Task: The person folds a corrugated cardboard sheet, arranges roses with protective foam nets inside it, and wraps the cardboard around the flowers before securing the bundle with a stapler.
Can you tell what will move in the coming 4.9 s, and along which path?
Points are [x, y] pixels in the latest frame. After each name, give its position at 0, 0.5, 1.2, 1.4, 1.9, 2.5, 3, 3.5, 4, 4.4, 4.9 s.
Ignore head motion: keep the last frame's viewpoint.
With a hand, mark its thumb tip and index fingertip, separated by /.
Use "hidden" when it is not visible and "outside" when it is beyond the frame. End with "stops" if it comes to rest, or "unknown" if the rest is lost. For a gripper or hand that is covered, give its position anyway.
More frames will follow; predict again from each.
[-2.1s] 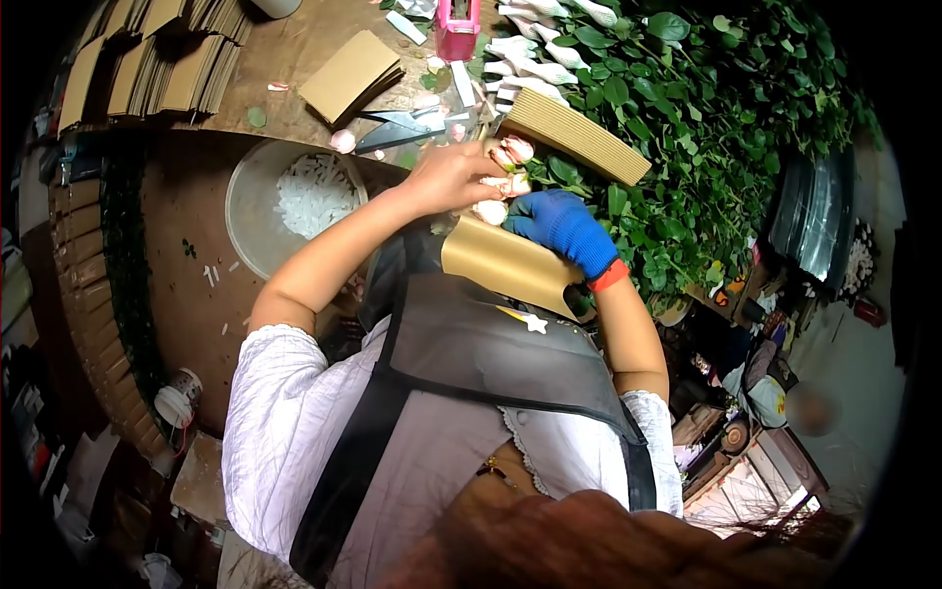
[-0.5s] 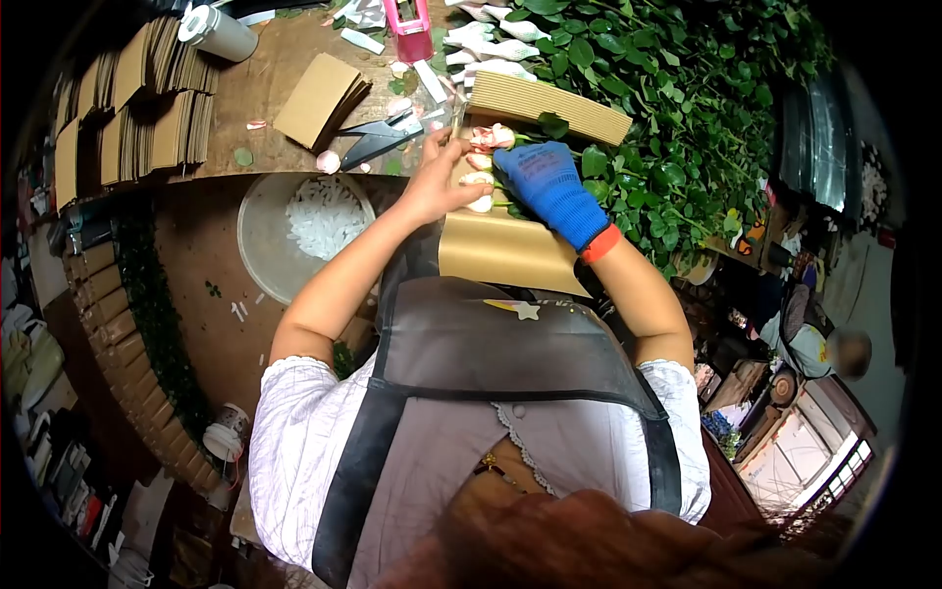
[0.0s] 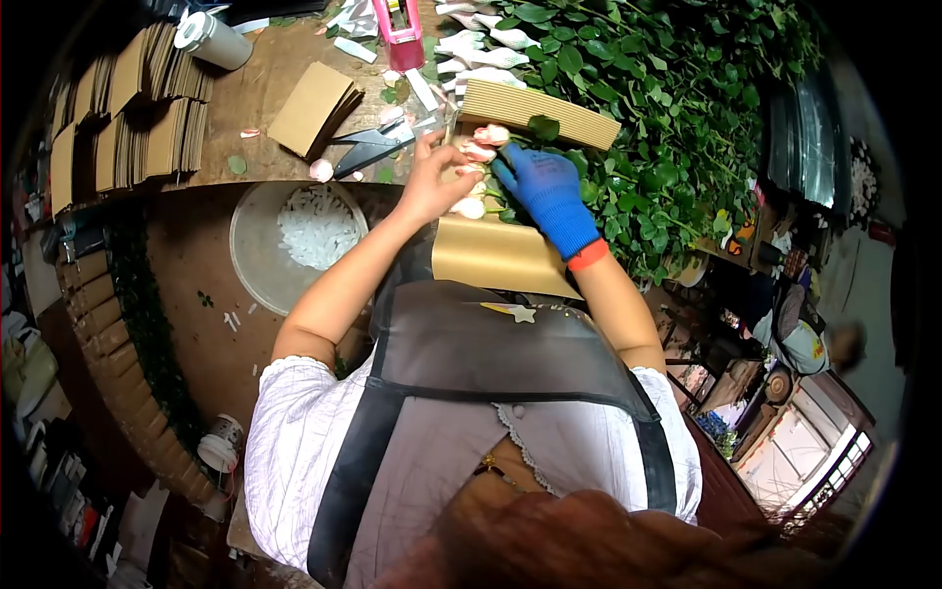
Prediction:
corrugated cardboard sheet: [497, 258] [497, 258] [497, 258] [497, 258] [497, 258] [497, 258] [497, 258] [504, 264] [520, 156] [503, 191] [482, 210]
pink rose with leafy stem: [495, 134] [492, 142] [479, 134] [479, 133] [486, 136] [480, 136] [468, 133] hidden hidden hidden hidden
left hand: [477, 180]/[464, 163] [482, 165]/[473, 144] [482, 162]/[467, 149] [480, 166]/[461, 142] [481, 173]/[469, 147] [477, 152]/[465, 145] [474, 154]/[463, 138] [477, 155]/[475, 134] [457, 151]/[460, 140] [492, 188]/[514, 157] [498, 195]/[516, 157]
right hand: [496, 168]/[507, 152] [497, 180]/[508, 167] [495, 149]/[506, 140] [512, 158]/[515, 139] [533, 185]/[530, 163] [510, 167]/[497, 141] [496, 164]/[488, 134] [577, 281]/[581, 291] [535, 215]/[535, 187] [513, 193]/[520, 167] [450, 208]/[456, 188]

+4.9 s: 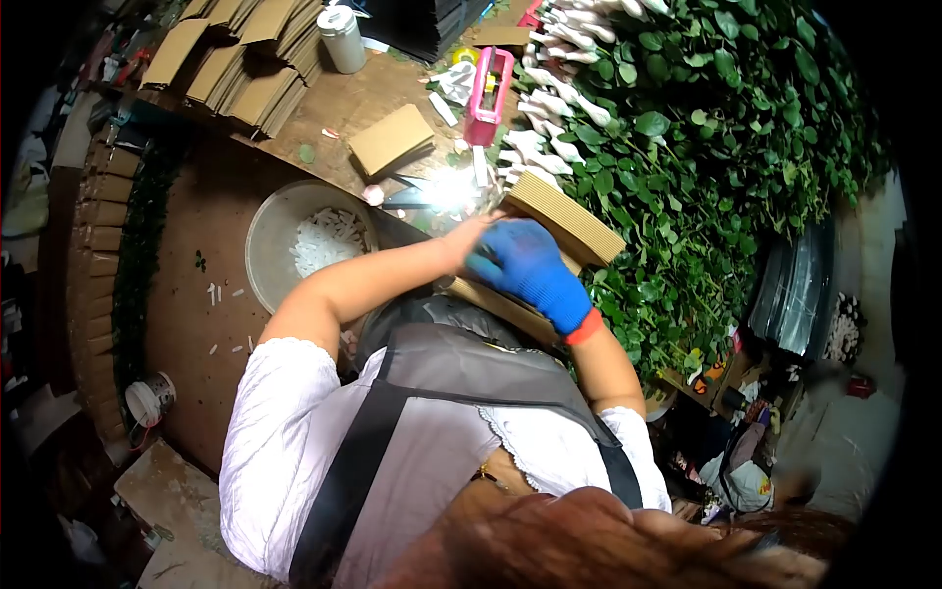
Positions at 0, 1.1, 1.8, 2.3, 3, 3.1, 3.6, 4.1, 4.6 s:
corrugated cardboard sheet: [493, 280] [549, 267] [550, 260] [560, 270] stops
rose with white foam net: hidden hidden hidden hidden [503, 239] [497, 265] [489, 280] stops
left hand: [511, 271]/[537, 245] [501, 267]/[522, 249] [495, 275]/[507, 255] [496, 275]/[507, 254] [493, 283]/[511, 243] [492, 285]/[516, 237] [493, 290]/[502, 268] [502, 290]/[524, 247] [501, 278]/[517, 263]
right hand: [474, 263]/[483, 250] [521, 263]/[528, 279] [522, 266]/[529, 278] [659, 260]/[661, 249] [669, 334]/[668, 315] [639, 355]/[637, 338] [638, 252]/[642, 231] [616, 346]/[615, 329] [636, 230]/[641, 218]

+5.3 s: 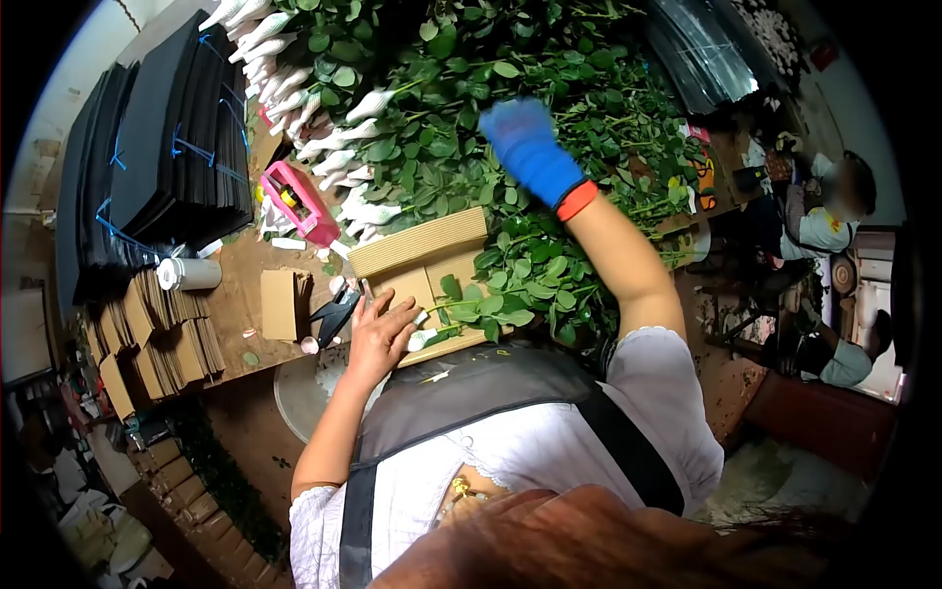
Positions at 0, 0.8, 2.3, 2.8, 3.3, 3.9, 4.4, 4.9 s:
rose with white foam net: [369, 105] [353, 167] [410, 304] stops
rose with white foam net: hidden hidden hidden hidden [368, 215] [393, 219] [406, 284] [404, 287]
left hand: [414, 328]/[417, 311] [413, 328]/[415, 313] [411, 324]/[402, 298] [407, 312]/[402, 300] [408, 308]/[407, 300] [408, 308]/[399, 290] [410, 308]/[398, 285] [410, 306]/[398, 282]
right hand: [506, 128]/[501, 124] [521, 158]/[507, 144] [523, 222]/[518, 208] [646, 129]/[649, 108] [580, 150]/[577, 131] [661, 192]/[647, 173] [597, 230]/[586, 211] [499, 157]/[496, 146]

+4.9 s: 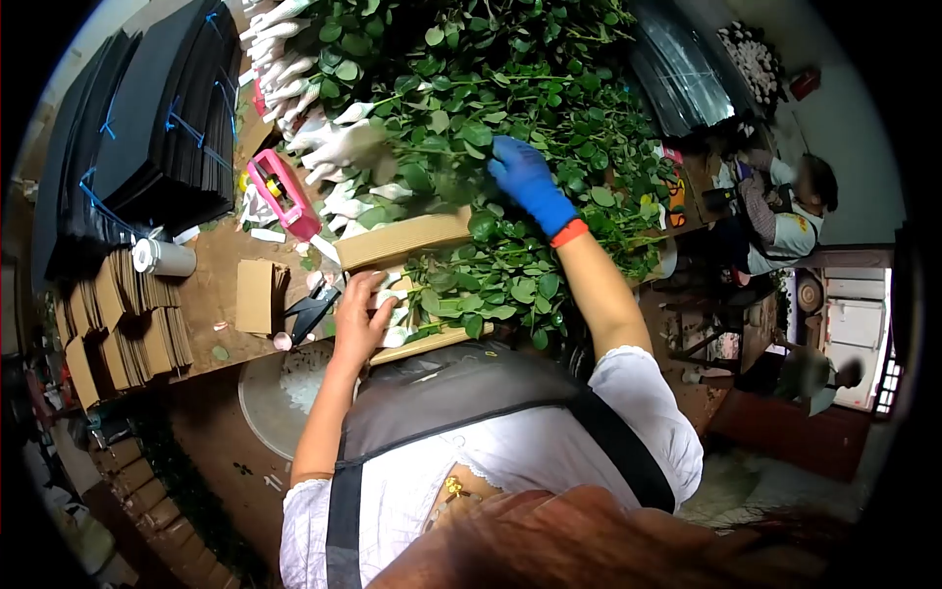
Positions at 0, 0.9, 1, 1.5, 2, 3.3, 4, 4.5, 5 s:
rose with white foam net: [347, 144] [390, 279] [390, 281] [523, 159] [783, 386] hidden hidden hidden hidden
rose with white foam net: hidden hidden hidden hidden hidden [352, 202] [360, 209] [359, 124] [353, 134]
left hand: [393, 300]/[383, 276] [390, 299]/[365, 268] [390, 299]/[365, 268] [392, 300]/[379, 273] stops
right hand: [490, 160]/[488, 150] [531, 255]/[524, 239] [533, 252]/[528, 237] [658, 223]/[673, 206] [754, 252]/[757, 244] [474, 197]/[470, 185] [505, 158]/[503, 141] [516, 158]/[514, 143] [513, 149]/[510, 138]

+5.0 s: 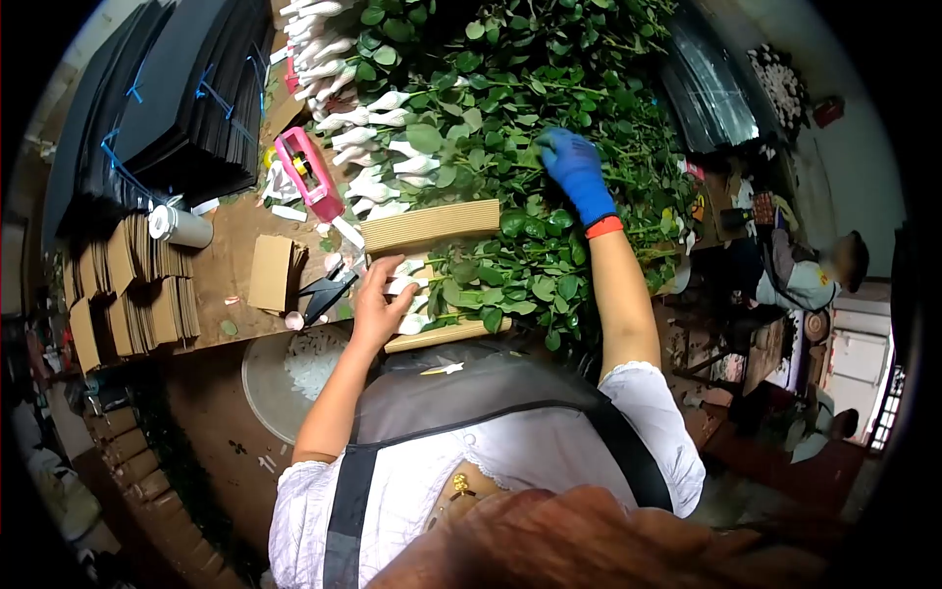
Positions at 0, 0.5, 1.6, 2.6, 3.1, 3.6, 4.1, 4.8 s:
rose with white foam net: [409, 267] [409, 267] [409, 267] [389, 266] [382, 271] [392, 269] stops
rose with white foam net: [389, 118] [403, 101] [397, 266] stops
left hand: [414, 288]/[401, 259] [414, 288]/[402, 259] [414, 287]/[394, 261] [371, 275]/[369, 285] [350, 275]/[359, 285] [388, 283]/[385, 292] [388, 312]/[372, 319] [400, 333]/[383, 331]
right hand: [543, 149]/[541, 138] [538, 138]/[538, 124] [431, 267]/[436, 252] [430, 267]/[437, 253] [430, 263]/[440, 254] [433, 277]/[441, 256] [443, 299]/[447, 288] [439, 322]/[446, 309]

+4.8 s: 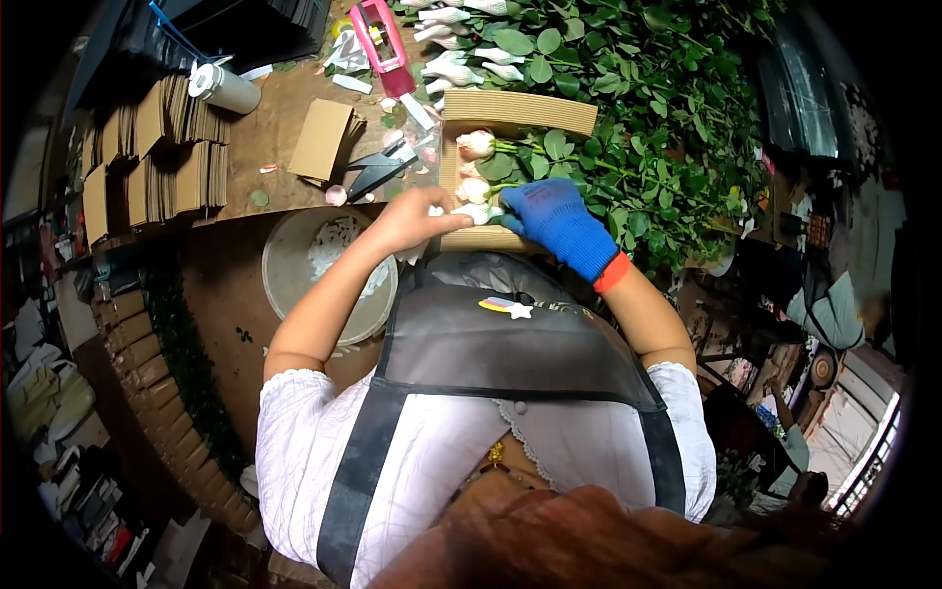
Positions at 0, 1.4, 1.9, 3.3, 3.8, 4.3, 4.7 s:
rose with white foam net: [474, 215] [474, 210] [503, 191] [471, 214] stops
left hand: [461, 220]/[441, 215] [480, 218]/[446, 164] [501, 208]/[490, 177] [461, 210]/[454, 152] [478, 220]/[463, 164] [476, 202]/[473, 187] [474, 205]/[469, 184]
right hand: [506, 218]/[516, 206] [499, 202]/[510, 190] [520, 205]/[517, 184] [498, 217]/[502, 211] [493, 187]/[505, 176] [496, 190]/[501, 174] [497, 172]/[505, 151]

